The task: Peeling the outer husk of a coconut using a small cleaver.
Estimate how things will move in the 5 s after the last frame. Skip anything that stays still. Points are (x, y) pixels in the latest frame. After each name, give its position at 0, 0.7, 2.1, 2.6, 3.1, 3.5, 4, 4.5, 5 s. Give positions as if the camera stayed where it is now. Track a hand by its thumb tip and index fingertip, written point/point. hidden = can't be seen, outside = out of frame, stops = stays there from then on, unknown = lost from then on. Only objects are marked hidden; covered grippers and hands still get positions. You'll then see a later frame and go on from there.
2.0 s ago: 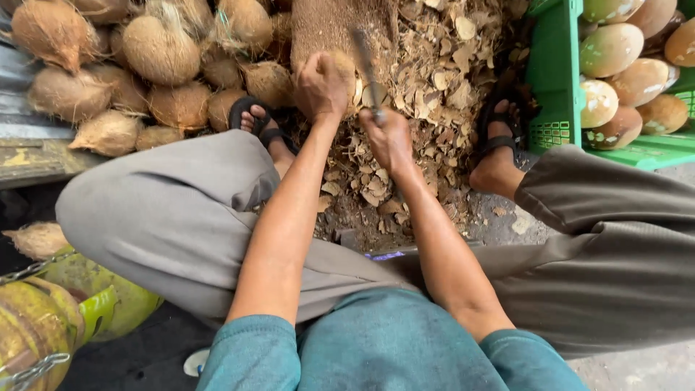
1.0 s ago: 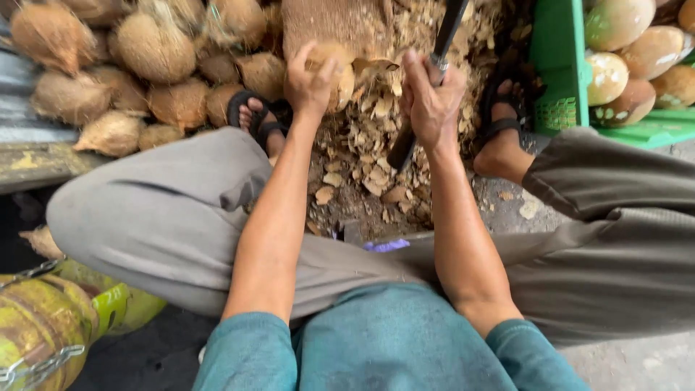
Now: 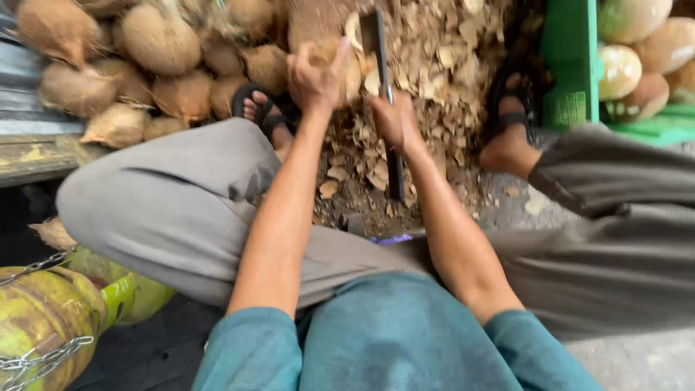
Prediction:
small dark cleaver: (388, 98) (411, 82) (380, 104) (386, 106) (380, 105) (376, 99) (390, 101) (419, 75) (428, 87)
left hand: (335, 47)/(321, 52) (313, 45)/(321, 50) (325, 45)/(329, 57) (313, 48)/(326, 63) (310, 48)/(322, 67) (311, 48)/(324, 68) (312, 46)/(322, 62) (327, 46)/(328, 47) (316, 44)/(326, 52)
right hand: (368, 104)/(378, 119) (382, 78)/(387, 101) (370, 97)/(378, 120) (370, 103)/(381, 117) (361, 99)/(369, 120) (358, 100)/(369, 123) (369, 92)/(381, 114) (387, 72)/(394, 91) (393, 75)/(392, 95)

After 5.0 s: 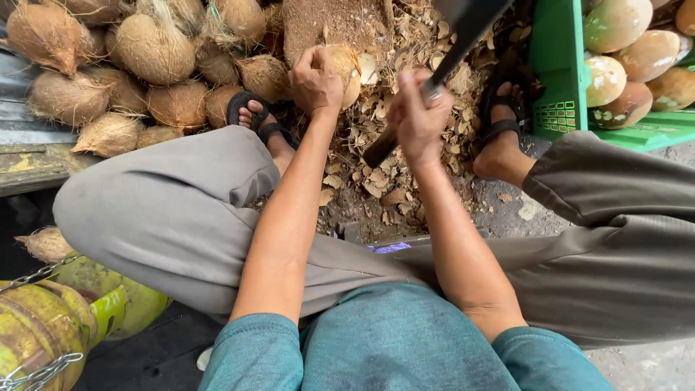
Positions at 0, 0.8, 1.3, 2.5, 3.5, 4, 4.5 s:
small dark cleaver: (431, 91) (386, 96) (446, 67) (395, 89) (403, 82) (418, 73) (404, 85)
left hand: (318, 46)/(327, 54) (321, 43)/(329, 55) (320, 40)/(327, 57) (325, 42)/(327, 55) (314, 48)/(310, 46) (316, 47)/(315, 51) (319, 44)/(319, 51)
right hand: (396, 78)/(395, 98) (372, 103)/(375, 114) (410, 61)/(409, 91) (371, 85)/(381, 108) (377, 79)/(389, 100) (381, 75)/(380, 93) (378, 73)/(380, 95)

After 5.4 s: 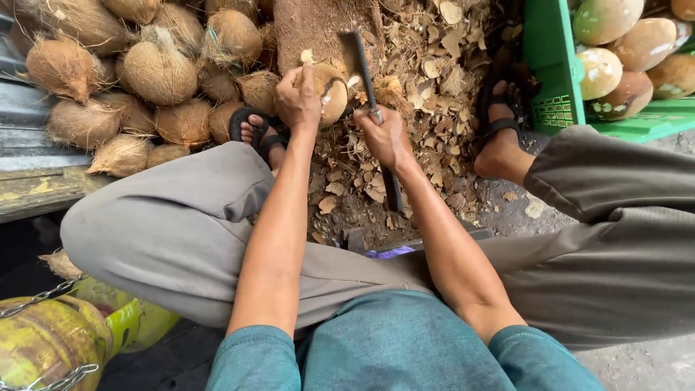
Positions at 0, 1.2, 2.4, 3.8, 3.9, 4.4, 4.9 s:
small dark cleaver: (375, 113) (379, 112) (372, 116) (377, 121) (379, 115) (372, 115) (406, 79)
left hand: (309, 61)/(316, 71) (310, 65)/(318, 76) (312, 63)/(321, 76) (322, 64)/(317, 66) (334, 61)/(316, 65) (322, 60)/(321, 65) (312, 64)/(318, 80)
right hand: (358, 110)/(372, 127) (362, 117)/(370, 133) (366, 102)/(374, 108) (363, 122)/(369, 132) (363, 119)/(371, 127) (365, 107)/(377, 125) (377, 84)/(387, 107)

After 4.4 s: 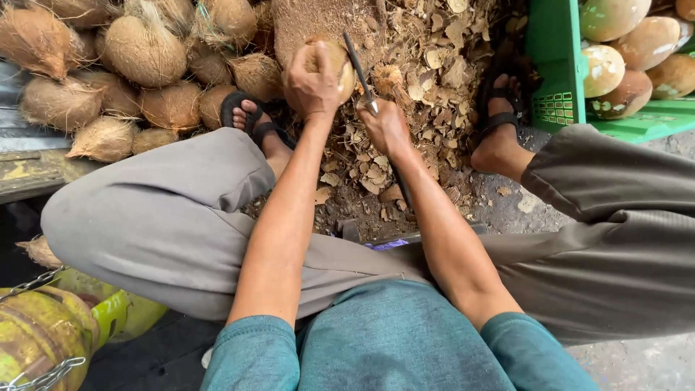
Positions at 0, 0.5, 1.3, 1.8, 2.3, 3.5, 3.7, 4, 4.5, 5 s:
small dark cleaver: (370, 104) (407, 68) (394, 81) (382, 95) (418, 66) (383, 105) (401, 84) (373, 103) (376, 109) (385, 100)
left hand: (320, 45)/(318, 51) (309, 49)/(315, 66) (306, 48)/(314, 52) (324, 42)/(312, 51) (322, 39)/(324, 55) (313, 42)/(319, 49) (315, 44)/(316, 55) (313, 45)/(317, 54) (311, 52)/(316, 54) (337, 49)/(314, 52)
right hand: (364, 96)/(375, 115) (378, 72)/(387, 96) (364, 82)/(372, 103) (367, 100)/(374, 114) (392, 68)/(397, 88) (365, 94)/(372, 111) (378, 68)/(385, 89) (360, 95)/(372, 114) (359, 106)/(369, 120) (362, 100)/(372, 116)

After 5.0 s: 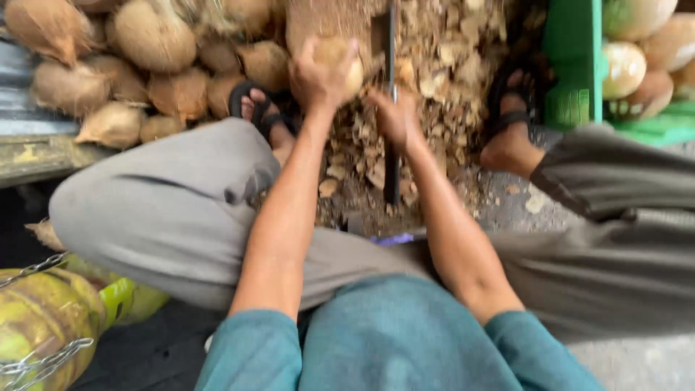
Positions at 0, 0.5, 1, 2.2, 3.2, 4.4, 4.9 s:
small dark cleaver: (392, 95) (419, 59) (431, 61) (412, 71) (392, 89) (414, 69) (417, 59)
left hand: (344, 41)/(321, 44) (321, 34)/(322, 42) (324, 37)/(330, 38) (331, 38)/(332, 40) (327, 43)/(314, 40) (322, 39)/(313, 33) (321, 39)/(317, 34)
right hand: (368, 94)/(378, 110) (394, 66)/(402, 84) (395, 59)/(396, 88) (386, 65)/(394, 90) (371, 76)/(378, 100) (392, 67)/(395, 81) (383, 59)/(387, 85)

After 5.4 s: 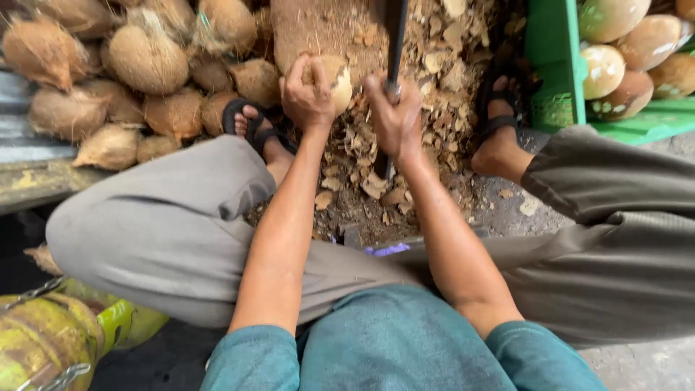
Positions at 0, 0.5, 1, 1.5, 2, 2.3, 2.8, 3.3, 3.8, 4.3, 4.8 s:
partly peeled coconut: (323, 87) (323, 91) (312, 85) (313, 86) (320, 80) (318, 87) (314, 79) (309, 80) (315, 88) (311, 79) (322, 86)
small dark cleaver: (391, 90) (390, 93) (380, 97) (369, 116) (372, 109) (381, 101) (369, 112) (362, 112) (367, 112) (395, 80) (387, 102)
left hand: (312, 70)/(314, 65) (315, 72)/(308, 66) (297, 64)/(294, 64) (306, 61)/(299, 54) (307, 48)/(312, 59) (308, 50)/(309, 56) (307, 55)/(307, 57) (287, 57)/(287, 46) (314, 65)/(301, 62) (299, 60)/(299, 61) (316, 49)/(318, 58)
right hand: (364, 87)/(377, 108) (369, 88)/(378, 110) (362, 94)/(373, 111) (355, 119)/(363, 135) (354, 105)/(367, 126) (365, 94)/(371, 113) (353, 115)/(360, 131) (348, 115)/(360, 128) (359, 104)/(367, 121) (373, 81)/(377, 101) (364, 99)/(379, 119)

